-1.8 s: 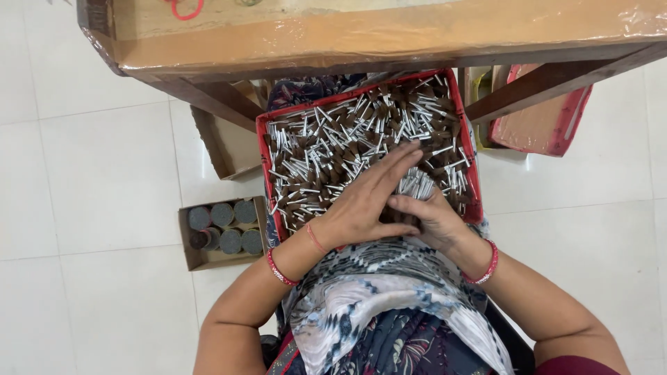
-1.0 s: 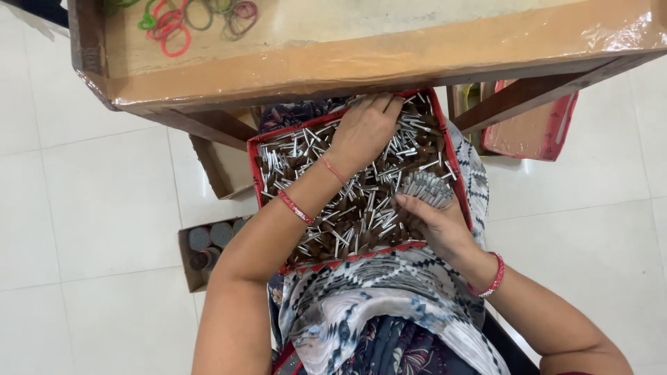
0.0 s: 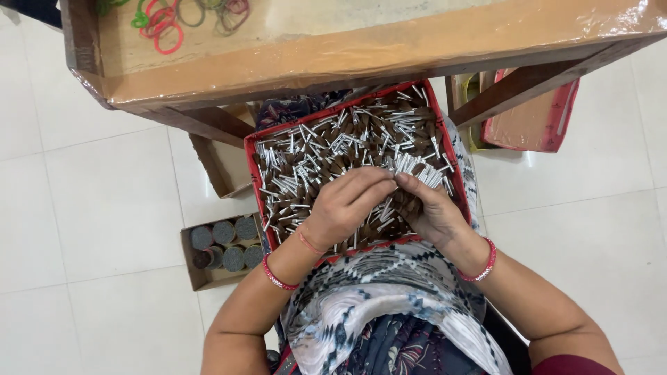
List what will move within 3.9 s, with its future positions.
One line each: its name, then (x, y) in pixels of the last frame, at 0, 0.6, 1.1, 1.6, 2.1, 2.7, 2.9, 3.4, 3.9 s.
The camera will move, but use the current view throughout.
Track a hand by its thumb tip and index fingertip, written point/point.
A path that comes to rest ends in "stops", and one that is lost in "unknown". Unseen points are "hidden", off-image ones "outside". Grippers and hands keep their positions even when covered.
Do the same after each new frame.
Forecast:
bundle of white sticks with brown tips: (419, 179) (407, 183) (401, 194) (415, 189) (439, 189) (415, 180) (413, 181) (415, 180) (410, 186)
left hand: (379, 189)/(386, 178) (372, 195)/(371, 183) (383, 186)/(389, 171) (395, 163)/(393, 148) (421, 127)/(432, 111) (388, 217)/(405, 208) (399, 214)/(391, 170) (387, 196)/(383, 162) (392, 230)/(410, 162)
right hand: (409, 179)/(402, 176) (394, 191)/(392, 175) (385, 205)/(381, 186) (402, 195)/(397, 188) (423, 195)/(425, 180) (406, 185)/(403, 187) (402, 186)/(398, 185) (399, 185)/(396, 177) (393, 195)/(392, 174)

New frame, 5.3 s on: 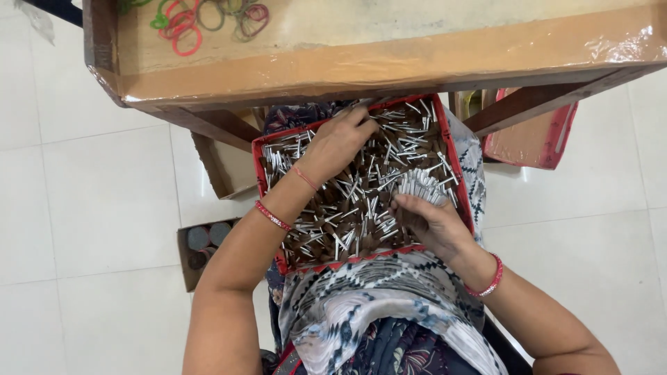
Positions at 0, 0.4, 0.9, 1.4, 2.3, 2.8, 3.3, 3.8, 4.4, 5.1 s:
bundle of white sticks with brown tips: (422, 193) (430, 185) (439, 193) (427, 182) (430, 179) (422, 196) (412, 213) (409, 201) (415, 196) (407, 190)
left hand: (361, 137)/(371, 127) (409, 209)/(413, 196) (421, 116)/(433, 96) (403, 195)/(415, 183) (392, 201)/(405, 185) (415, 228)/(430, 168) (403, 241)/(423, 198) (362, 130)/(358, 118) (366, 150)/(366, 132) (398, 233)/(381, 153)
right hand: (407, 199)/(400, 194) (424, 189)/(416, 188) (423, 199)/(423, 188) (425, 183)/(413, 184) (421, 189)/(410, 183) (403, 202)/(398, 183) (391, 223)/(386, 206) (393, 216)/(393, 199) (401, 203)/(395, 196) (400, 201)/(391, 197)

